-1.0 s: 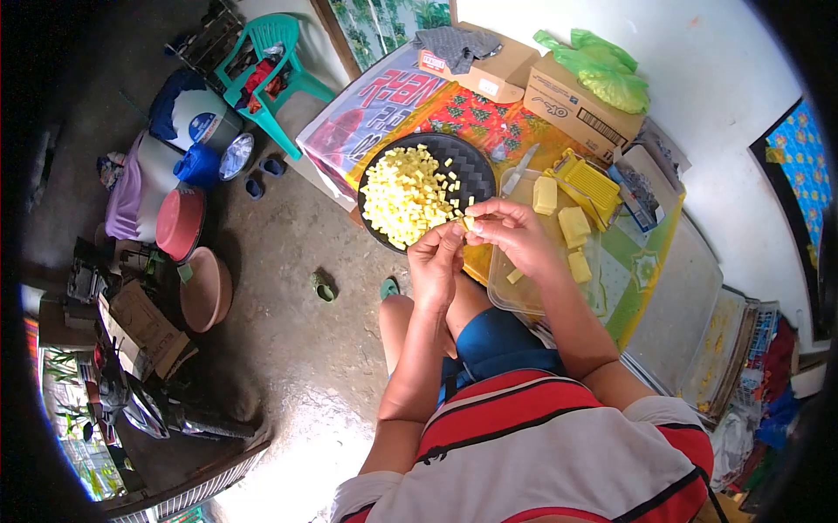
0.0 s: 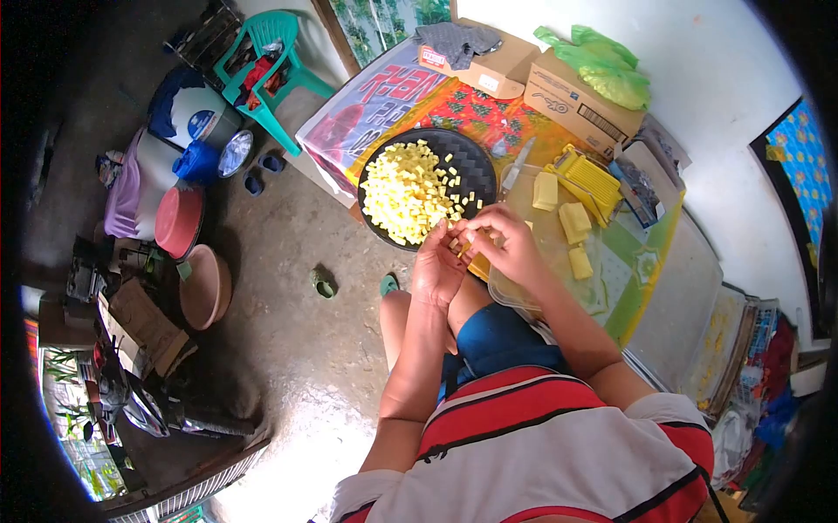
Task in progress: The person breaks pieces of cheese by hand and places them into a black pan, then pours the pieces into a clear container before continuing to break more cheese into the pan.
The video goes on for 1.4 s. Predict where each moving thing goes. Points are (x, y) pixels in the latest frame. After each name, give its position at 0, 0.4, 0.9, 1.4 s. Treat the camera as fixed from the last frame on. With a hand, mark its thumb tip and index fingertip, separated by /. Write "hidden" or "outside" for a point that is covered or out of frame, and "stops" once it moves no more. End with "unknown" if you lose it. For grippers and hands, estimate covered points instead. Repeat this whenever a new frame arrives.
small yellow cheese piece: (460, 237) (466, 237) (488, 233) (483, 242)
left hand: (440, 222)/(452, 223) (456, 225)/(469, 226) (471, 237)/(483, 231) (475, 244)/(485, 241)
right hand: (475, 234)/(474, 223) (483, 252)/(478, 242) (503, 240)/(506, 231) (498, 249)/(498, 238)

